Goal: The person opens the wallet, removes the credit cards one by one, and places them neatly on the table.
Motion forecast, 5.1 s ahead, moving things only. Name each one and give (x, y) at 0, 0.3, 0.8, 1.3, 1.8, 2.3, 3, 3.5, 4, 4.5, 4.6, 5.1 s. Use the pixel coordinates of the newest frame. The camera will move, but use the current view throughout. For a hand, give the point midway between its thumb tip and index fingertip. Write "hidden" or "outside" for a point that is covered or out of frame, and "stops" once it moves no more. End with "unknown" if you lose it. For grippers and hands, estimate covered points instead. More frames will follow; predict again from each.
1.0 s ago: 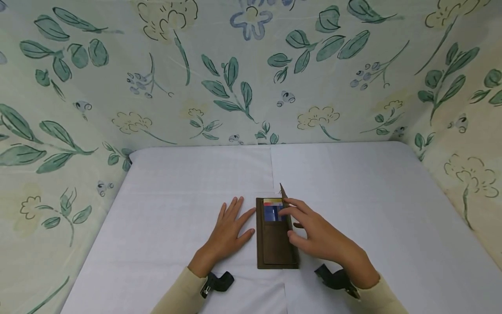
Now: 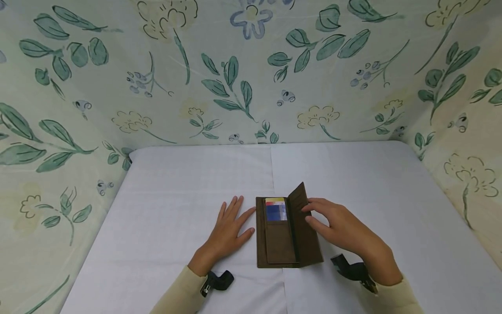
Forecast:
right hand: (308, 216) (313, 215) (320, 214) (325, 214) (325, 214) (325, 216) (325, 218) (324, 219) (323, 215) (313, 206) (309, 204) (293, 196)

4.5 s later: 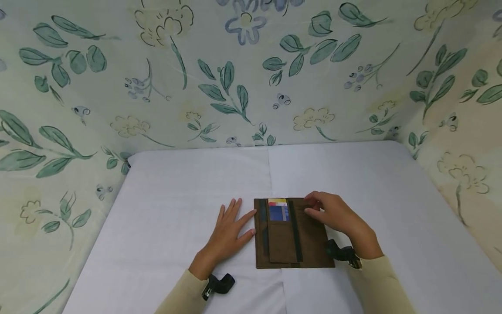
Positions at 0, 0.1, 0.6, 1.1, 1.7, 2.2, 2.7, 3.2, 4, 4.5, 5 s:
right hand: (310, 207) (306, 205) (290, 197) stops

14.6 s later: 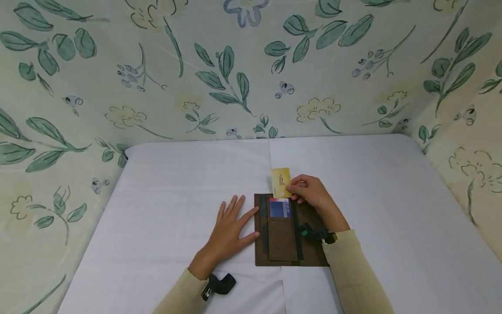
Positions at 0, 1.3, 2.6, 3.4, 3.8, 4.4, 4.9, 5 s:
yellow credit card: (282, 183) (317, 173) (319, 178) stops
right hand: (293, 187) (329, 175) (333, 179) (333, 180) (333, 180) (334, 180) (328, 177) (325, 177)

